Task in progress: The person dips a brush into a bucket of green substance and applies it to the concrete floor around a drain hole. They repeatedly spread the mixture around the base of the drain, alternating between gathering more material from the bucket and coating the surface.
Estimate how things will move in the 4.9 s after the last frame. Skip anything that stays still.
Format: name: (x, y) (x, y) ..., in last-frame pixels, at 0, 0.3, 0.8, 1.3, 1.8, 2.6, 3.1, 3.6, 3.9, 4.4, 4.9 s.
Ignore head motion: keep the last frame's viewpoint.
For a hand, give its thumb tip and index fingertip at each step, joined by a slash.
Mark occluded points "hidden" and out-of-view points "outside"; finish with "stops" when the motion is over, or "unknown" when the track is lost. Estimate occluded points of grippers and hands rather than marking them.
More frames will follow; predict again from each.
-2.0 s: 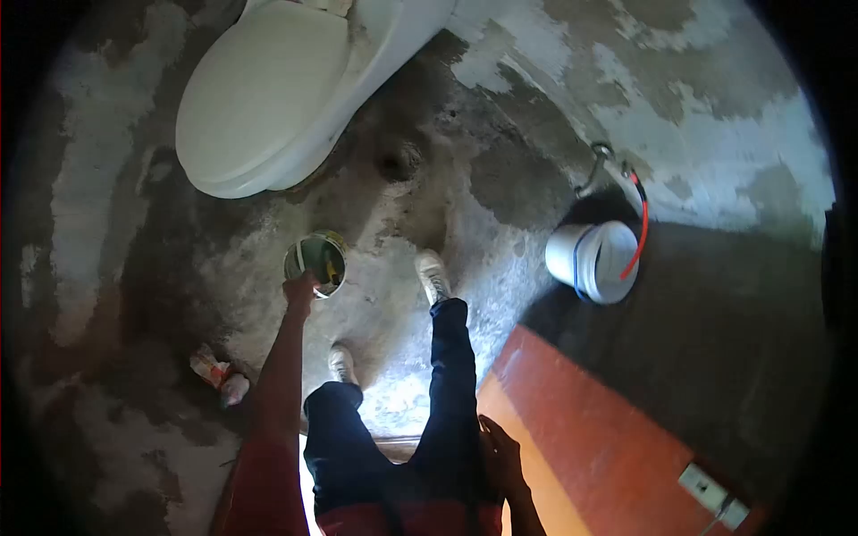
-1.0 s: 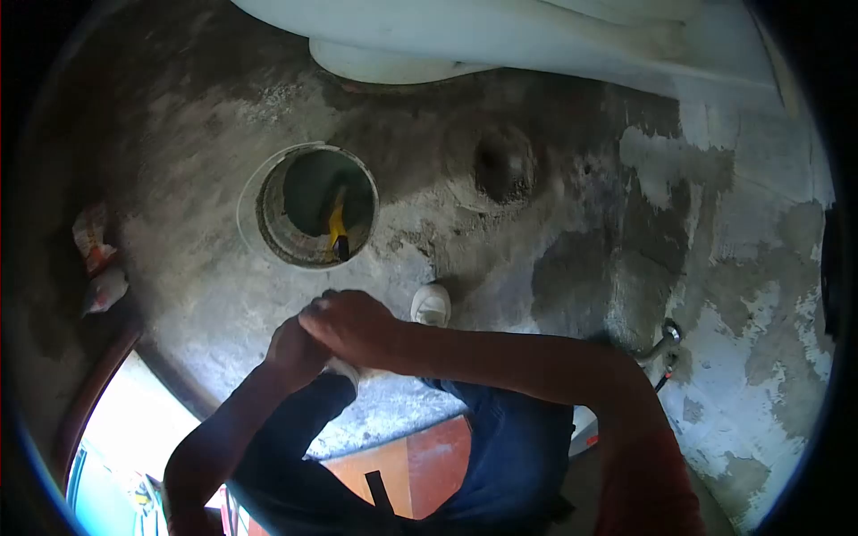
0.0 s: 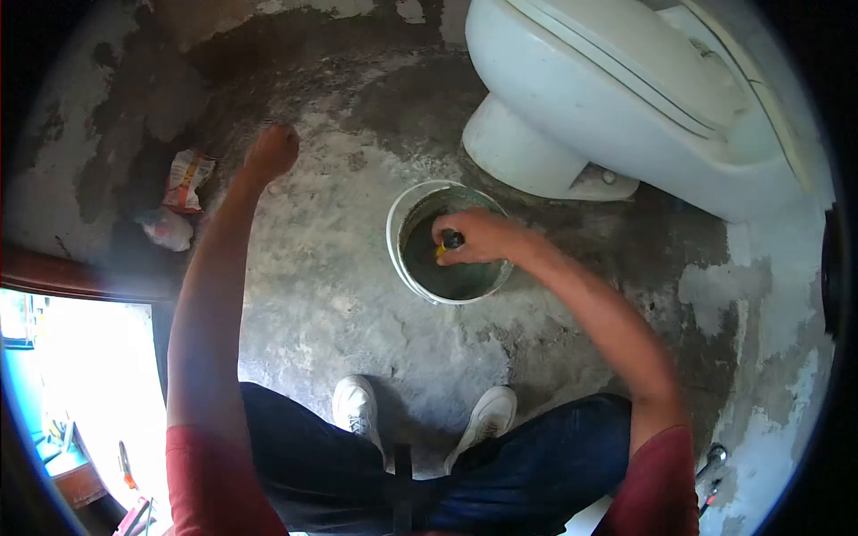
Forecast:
paintbrush with yellow and black handle: (442, 249) (457, 242) (497, 254) (510, 249) (596, 288) (587, 348) (587, 347) (561, 302) (562, 249) (564, 324) (565, 247)
left hand: (292, 138)/(289, 145) (280, 152)/(278, 154) (284, 159)/(283, 165) (278, 165)/(279, 168) (268, 170)/(267, 167) (275, 167)/(269, 168) (274, 167)/(272, 172) (269, 168)/(265, 171) (259, 165)/(254, 165) (280, 163)/(276, 171) (267, 168)/(264, 173)
right hand: (445, 258)/(445, 241) (463, 247)/(460, 234) (518, 251)/(521, 246) (548, 244)/(534, 242) (632, 321)/(619, 307) (595, 367)/(595, 360) (588, 367)/(592, 359) (569, 306)/(569, 302) (569, 244)/(569, 245) (572, 333)/(573, 326) (573, 236)/(575, 237)

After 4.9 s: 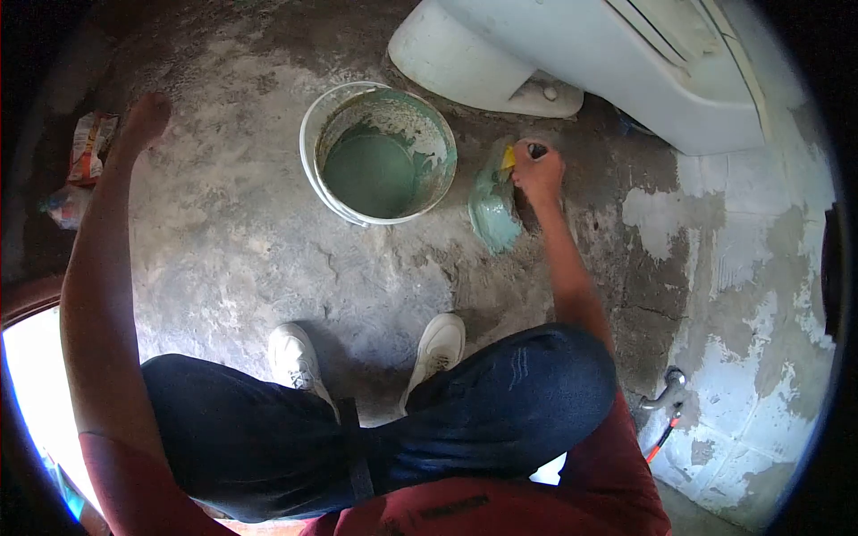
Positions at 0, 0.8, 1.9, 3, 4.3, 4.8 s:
paintbrush with yellow and black handle: (508, 159) (527, 258) (501, 233) (493, 258) (578, 291) (549, 291)
left hand: (166, 104)/(163, 112) (178, 96)/(178, 105) (175, 101)/(173, 102) (160, 110)/(161, 105) (145, 116)/(143, 112) (146, 114)/(145, 107)
right hand: (520, 146)/(521, 148) (531, 255)/(532, 248) (516, 238)/(516, 230) (497, 284)/(498, 271) (571, 310)/(576, 301) (555, 310)/(557, 302)

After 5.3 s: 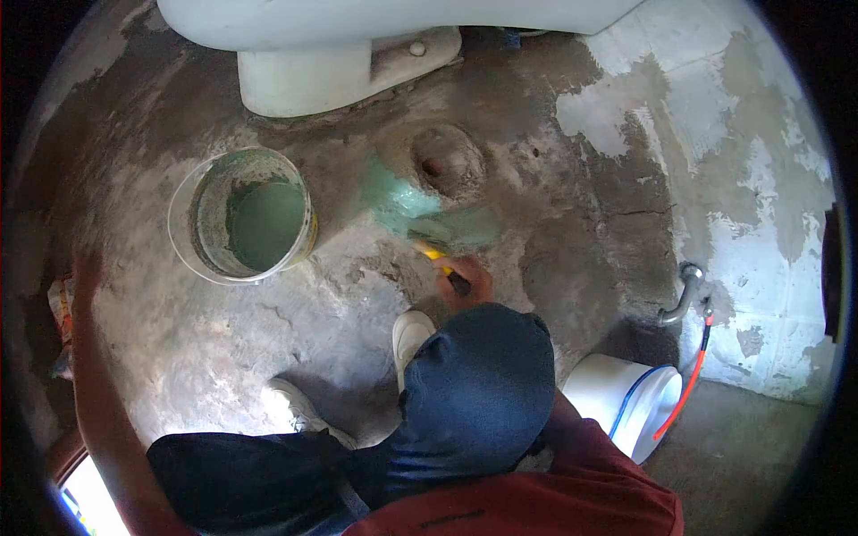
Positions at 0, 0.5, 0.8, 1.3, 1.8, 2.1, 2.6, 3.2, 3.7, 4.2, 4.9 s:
paintbrush with yellow and black handle: (432, 252) (477, 253) (416, 226) (375, 167) (421, 234) (351, 168) (447, 240) (427, 243) (510, 236) (435, 226) (440, 192)
right hand: (444, 275)/(442, 263) (487, 276)/(486, 267) (430, 242)/(431, 226) (381, 151)/(385, 153) (434, 233)/(433, 227) (356, 157)/(355, 153) (472, 247)/(467, 237) (449, 260)/(445, 249) (528, 252)/(525, 244) (453, 233)/(450, 224) (470, 184)/(463, 178)

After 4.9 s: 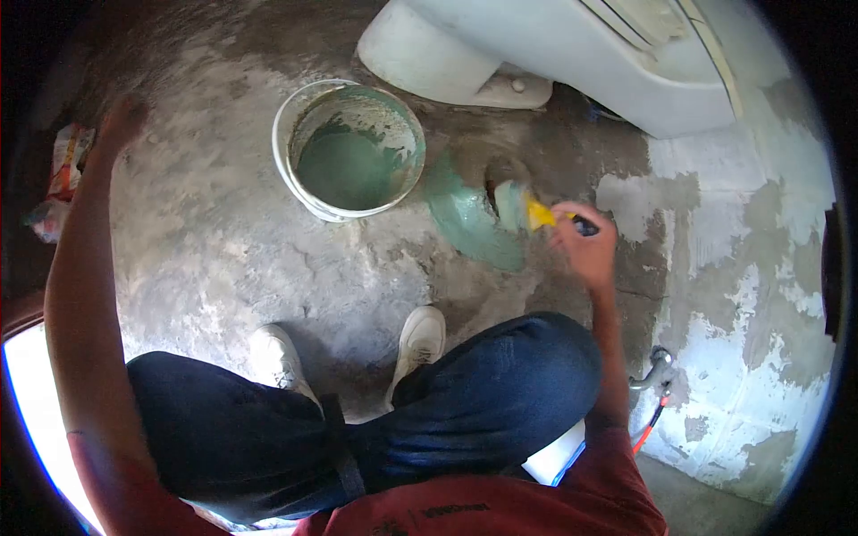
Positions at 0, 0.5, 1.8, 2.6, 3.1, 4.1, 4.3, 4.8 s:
paintbrush with yellow and black handle: (536, 213) (343, 152) (524, 222) (500, 159) (511, 219) (484, 144) (503, 128) (467, 192)
left hand: (143, 111)/(141, 105) (128, 123)/(124, 126) (128, 120)/(131, 107) (127, 114)/(123, 111) (147, 110)/(141, 108) (137, 117)/(137, 123) (127, 130)/(126, 126) (139, 124)/(130, 124)
right hand: (563, 217)/(558, 211) (362, 159)/(355, 144) (551, 233)/(546, 226) (523, 152)/(519, 152) (532, 209)/(529, 210) (496, 128)/(498, 137) (516, 112)/(517, 123) (477, 166)/(481, 175)

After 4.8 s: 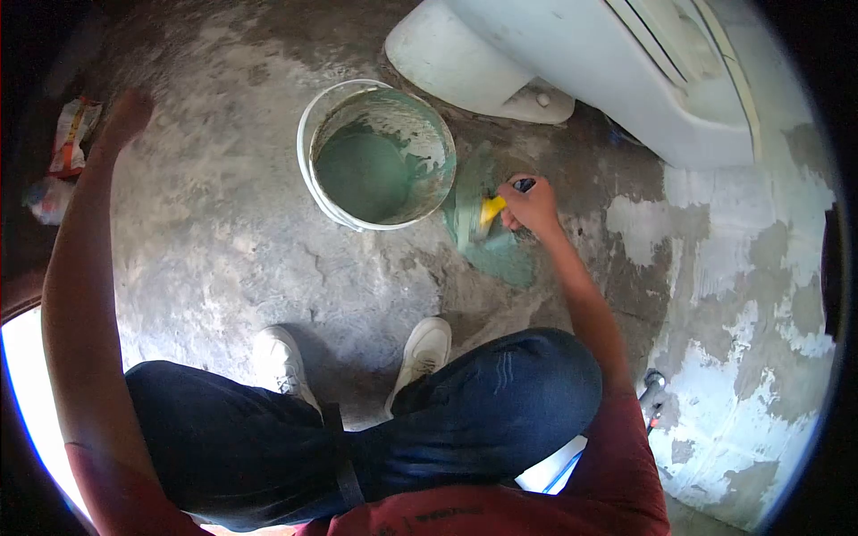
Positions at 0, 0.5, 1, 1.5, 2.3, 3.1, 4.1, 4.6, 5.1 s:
paintbrush with yellow and black handle: (491, 209) (534, 151) (520, 167) (522, 188) (537, 206) (537, 174) (525, 171) (537, 164) (549, 153)
left hand: (148, 105)/(139, 104) (130, 116)/(128, 114) (142, 106)/(137, 109) (144, 95)/(142, 100) (145, 98)/(140, 108) (140, 110)/(133, 106) (135, 103)/(131, 103) (138, 106)/(137, 103) (140, 108)/(137, 104)
right hand: (503, 184)/(506, 194) (550, 139)/(550, 146) (534, 157)/(533, 161) (532, 165)/(536, 176) (557, 192)/(556, 196) (559, 161)/(557, 165) (543, 155)/(542, 160) (556, 151)/(556, 154) (562, 151)/(561, 151)

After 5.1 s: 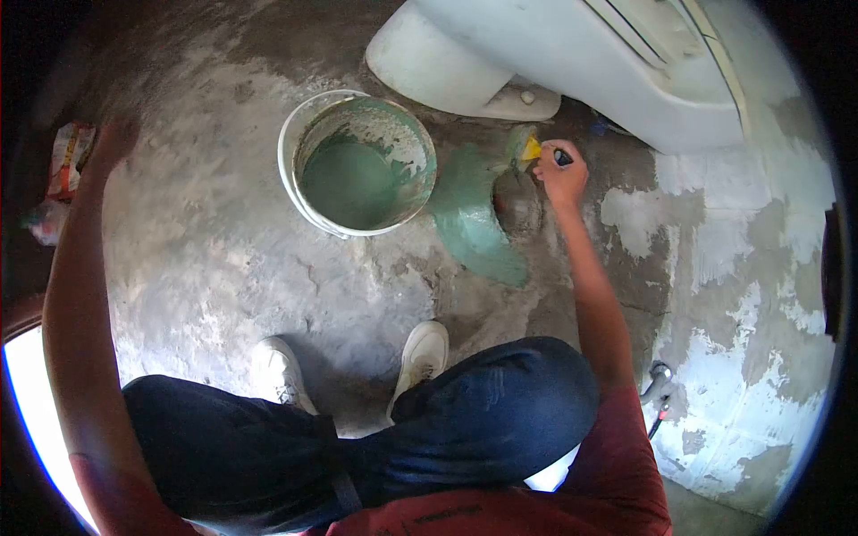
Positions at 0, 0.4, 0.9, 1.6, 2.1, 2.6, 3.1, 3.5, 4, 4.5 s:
paintbrush with yellow and black handle: (532, 149) (521, 178) (524, 167) (501, 239) (511, 143) (505, 175) (488, 197) (494, 152) (497, 154) (472, 254)
right hand: (545, 146)/(545, 146) (538, 161)/(536, 164) (544, 148)/(544, 154) (505, 220)/(508, 225) (526, 132)/(526, 137) (514, 151)/(519, 159) (494, 178)/(503, 183) (503, 131)/(510, 137) (508, 146)/(511, 148) (491, 269)/(488, 256)

